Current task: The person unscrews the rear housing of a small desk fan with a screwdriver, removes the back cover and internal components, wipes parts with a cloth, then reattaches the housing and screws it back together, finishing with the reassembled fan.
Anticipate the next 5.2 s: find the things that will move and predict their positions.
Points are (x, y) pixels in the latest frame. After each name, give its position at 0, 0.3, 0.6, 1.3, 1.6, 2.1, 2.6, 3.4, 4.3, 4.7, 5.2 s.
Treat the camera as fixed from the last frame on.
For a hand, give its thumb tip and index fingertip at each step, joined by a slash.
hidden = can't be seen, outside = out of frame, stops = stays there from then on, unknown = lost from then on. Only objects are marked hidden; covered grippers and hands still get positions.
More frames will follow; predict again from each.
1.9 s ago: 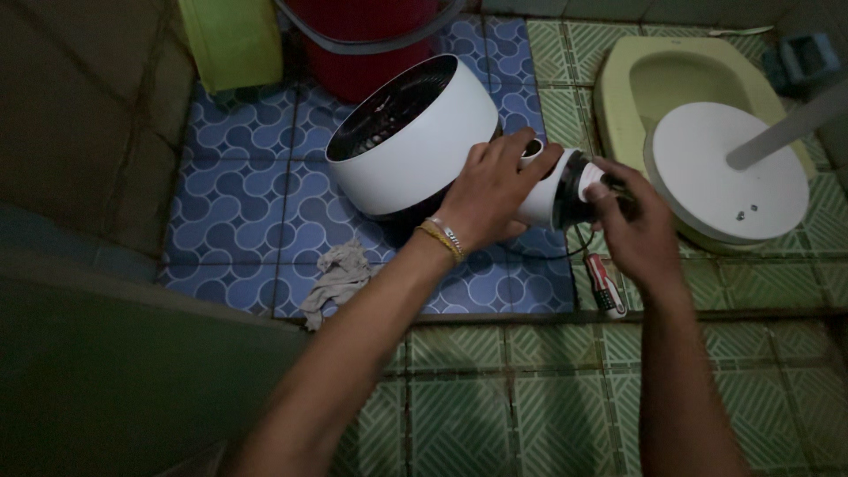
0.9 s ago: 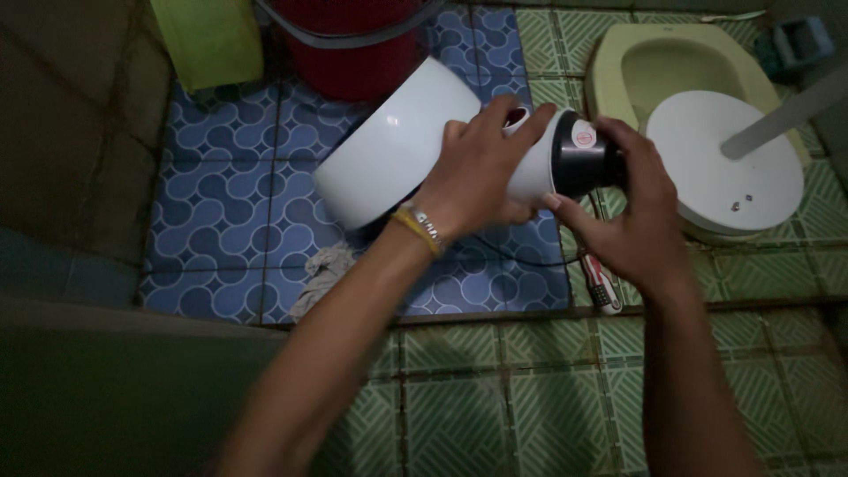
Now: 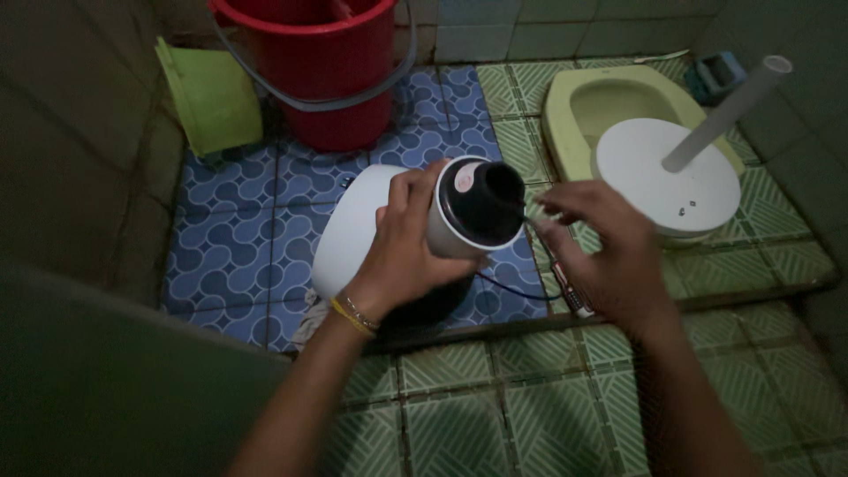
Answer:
white and black fan head: (395, 241) (397, 244) (396, 246) (413, 230) (417, 226) (417, 224) (416, 223) (404, 231) (404, 238) (399, 242) (407, 246)
black conical cover with sticker: (485, 200) (491, 213) (500, 213) (535, 166) (550, 148) (550, 164) (546, 159) (505, 188) (506, 231) (484, 254) (481, 283)
left hand: (483, 269)/(444, 158) (483, 280)/(453, 169) (482, 286)/(453, 172) (509, 246)/(481, 133) (517, 233)/(489, 123) (525, 241)/(500, 124) (523, 237)/(494, 121) (491, 261)/(468, 141) (474, 293)/(475, 184) (460, 313)/(461, 202) (459, 337)/(474, 226)
right hand: (538, 224)/(540, 191) (532, 246)/(518, 215) (550, 242)/(536, 219) (588, 181)/(579, 162) (594, 166)/(585, 151) (602, 178)/(588, 160) (594, 171)/(583, 159) (544, 223)/(541, 192) (505, 271)/(513, 196) (479, 304)/(501, 222) (498, 332)/(501, 306)

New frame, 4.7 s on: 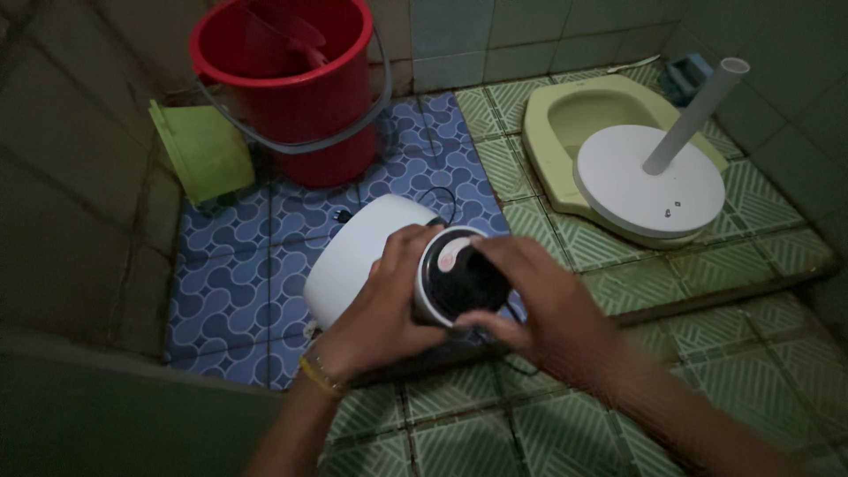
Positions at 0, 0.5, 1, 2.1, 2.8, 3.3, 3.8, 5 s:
white and black fan head: (384, 272) (391, 275) (394, 262) (406, 247) (401, 240) (393, 237) (392, 233) (384, 244)
black conical cover with sticker: (464, 277) (467, 305) (456, 246) (469, 172) (456, 153) (420, 138) (414, 141) (409, 157)
left hand: (451, 336)/(440, 228) (450, 361)/(454, 249) (465, 304)/(432, 202) (471, 244)/(445, 134) (460, 216)/(431, 111) (424, 199)/(406, 104) (423, 198)/(400, 100) (415, 219)/(403, 119)
right hand: (464, 326)/(476, 245) (488, 352)/(487, 326) (478, 275)/(476, 249) (488, 158)/(499, 156) (475, 134)/(482, 131) (431, 108)/(440, 118) (425, 125)/(432, 108) (418, 167)/(427, 151)

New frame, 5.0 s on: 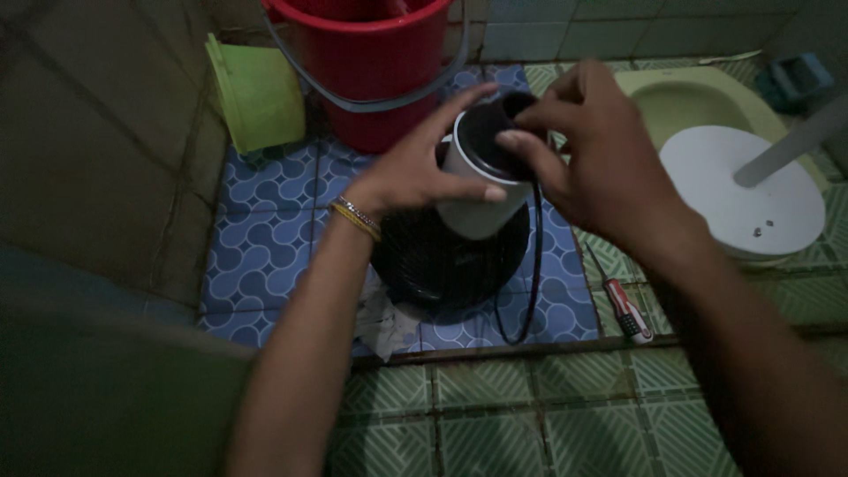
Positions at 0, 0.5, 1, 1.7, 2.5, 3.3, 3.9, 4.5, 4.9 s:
white and black fan head: (448, 225) (452, 237) (457, 241) (460, 252) (463, 260) (468, 256) (464, 251) (469, 266) (468, 263)
black conical cover with sticker: (501, 133) (505, 191) (498, 226) (501, 253) (526, 297) (520, 287) (522, 275) (542, 328) (538, 321)
stars-and-stripes screwdriver: (623, 306) (623, 306) (623, 306) (623, 306) (623, 306) (623, 306) (612, 298) (604, 292) (749, 293)
small silver screw: hidden hidden hidden hidden (566, 314) (541, 281) (536, 280) (544, 337) (544, 329)
left hand: (490, 203)/(489, 87) (508, 247)/(490, 150) (501, 276)/(483, 175) (500, 304)/(496, 206) (538, 347)/(524, 254) (539, 299)/(534, 272) (539, 295)/(528, 260) (564, 372)/(548, 307) (561, 367)/(534, 305)
right hand: (510, 145)/(522, 128) (551, 214)/(560, 176) (521, 416)/(533, 414) (501, 401)/(501, 404) (559, 330)/(581, 317) (549, 299)/(556, 283) (576, 280)/(576, 267) (596, 300)/(606, 277) (752, 318)/(763, 292)

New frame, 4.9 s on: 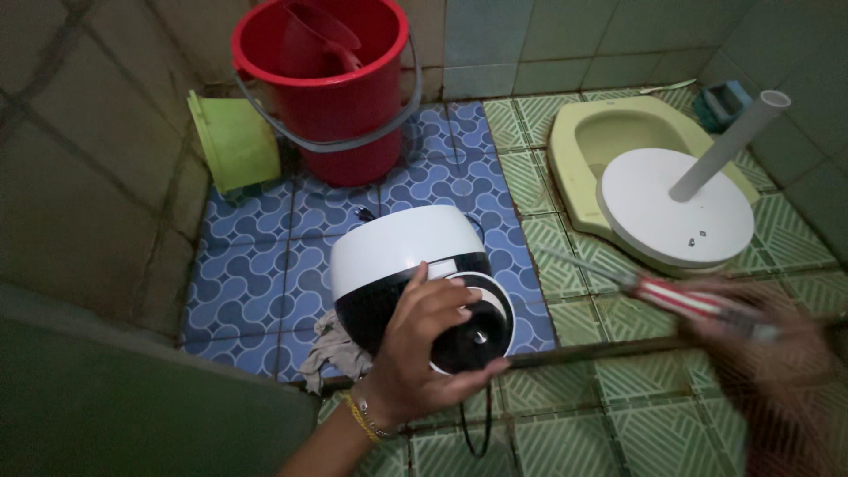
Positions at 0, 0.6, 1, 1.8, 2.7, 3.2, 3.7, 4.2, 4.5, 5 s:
black conical cover with sticker: (474, 330) (485, 335) (484, 333) (486, 324) (488, 321) (489, 321) (488, 319) (480, 308) (473, 296) (474, 303)
stars-and-stripes screwdriver: (676, 297) (674, 348) (669, 351) (707, 356) (714, 359) (710, 351) (704, 320) (692, 292) (696, 271) (699, 318)
small silver screw: (480, 337) (491, 341) (491, 339) (492, 345) (491, 346) (492, 348) (489, 346) (483, 328) (477, 313) (489, 313)
left hand: (500, 371)/(465, 314) (509, 376)/(478, 317) (513, 379)/(484, 324) (500, 365)/(489, 332) (496, 361)/(483, 348) (496, 360)/(484, 348) (496, 359)/(485, 346) (485, 340)/(486, 323) (478, 326)/(479, 304) (505, 353)/(479, 277)
right hand: (683, 320)/(692, 295) (667, 375)/(721, 288) (633, 377)/(662, 281) (698, 368)/(752, 288) (711, 372)/(755, 302) (712, 376)/(749, 312) (727, 342)/(753, 241) (712, 299)/(716, 235) (714, 263)/(756, 204) (722, 320)/(766, 266)

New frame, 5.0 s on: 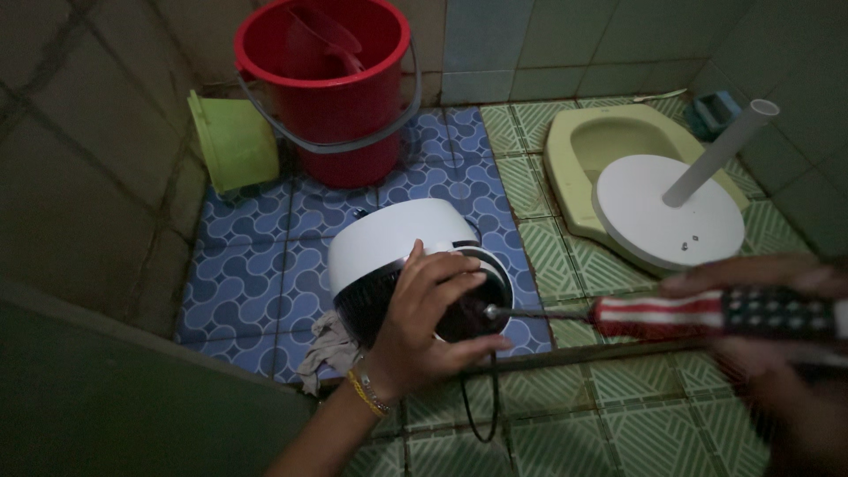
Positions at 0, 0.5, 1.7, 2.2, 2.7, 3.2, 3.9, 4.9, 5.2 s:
black conical cover with sticker: (474, 302) (476, 301) (470, 291) (475, 293) (461, 282) (464, 278) (477, 288) (470, 288) (463, 281)
stars-and-stripes screwdriver: (696, 315) (646, 323) (573, 267) (543, 283) (551, 279) (554, 258) (565, 269) (549, 277) (523, 291)
small silver screw: (490, 311) (475, 302) (466, 285) (475, 287) (459, 276) (462, 273) (473, 285) (470, 282) (466, 278)
left hand: (505, 353)/(480, 277) (502, 341)/(473, 267) (494, 325)/(469, 257) (502, 324)/(478, 259) (487, 311)/(459, 247) (488, 305)/(462, 243) (500, 317)/(478, 253) (490, 313)/(472, 251) (486, 306)/(466, 244)
right hand: (717, 317)/(760, 265) (646, 345)/(693, 273) (589, 304)/(590, 225) (562, 341)/(558, 272) (556, 339)/(558, 256) (563, 307)/(571, 233) (558, 304)/(580, 224) (580, 341)/(582, 274) (561, 354)/(530, 290)

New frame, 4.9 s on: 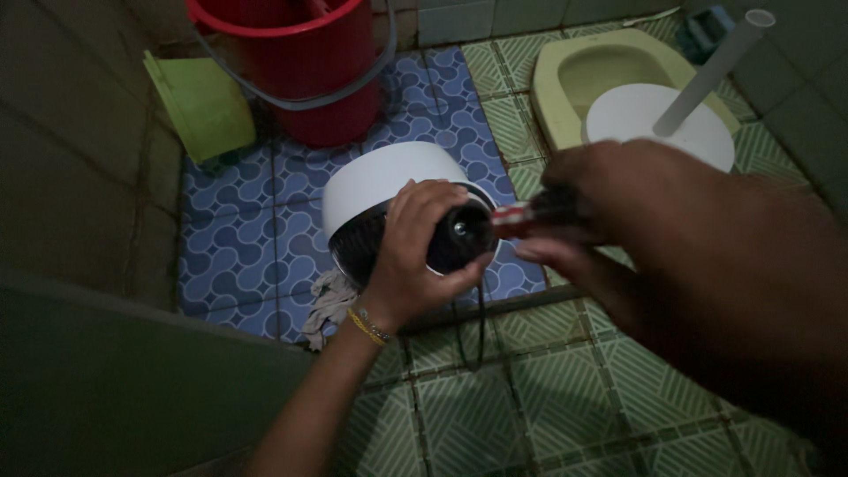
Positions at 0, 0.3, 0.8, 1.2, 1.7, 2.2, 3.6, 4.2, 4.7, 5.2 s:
white and black fan head: (400, 220) (397, 218) (393, 215) (393, 217) (394, 219) (393, 218) (392, 178) (372, 200) stops
black conical cover with sticker: (461, 235) (454, 228) (454, 221) (454, 222) (455, 232) (454, 231) (452, 222) (430, 243) (439, 241) (445, 249)
stars-and-stripes screwdriver: (538, 216) (512, 231) (507, 227) (506, 217) (512, 226) (512, 223) (519, 222) (523, 256) (551, 285) (557, 303)
left hand: (483, 258)/(461, 197) (479, 251)/(454, 190) (474, 249)/(450, 186) (476, 256)/(456, 189) (475, 263)/(455, 197) (476, 263)/(451, 191) (471, 249)/(457, 188) (376, 260)/(411, 251) (386, 225)/(437, 217) (394, 231)/(443, 225)
right hand: (570, 275)/(571, 210) (551, 288)/(519, 229) (555, 292)/(525, 232) (541, 268)/(509, 197) (551, 285)/(553, 229) (552, 287)/(522, 214) (531, 264)/(522, 222) (533, 288)/(542, 258) (561, 316)/(579, 290) (569, 333)/(587, 309)

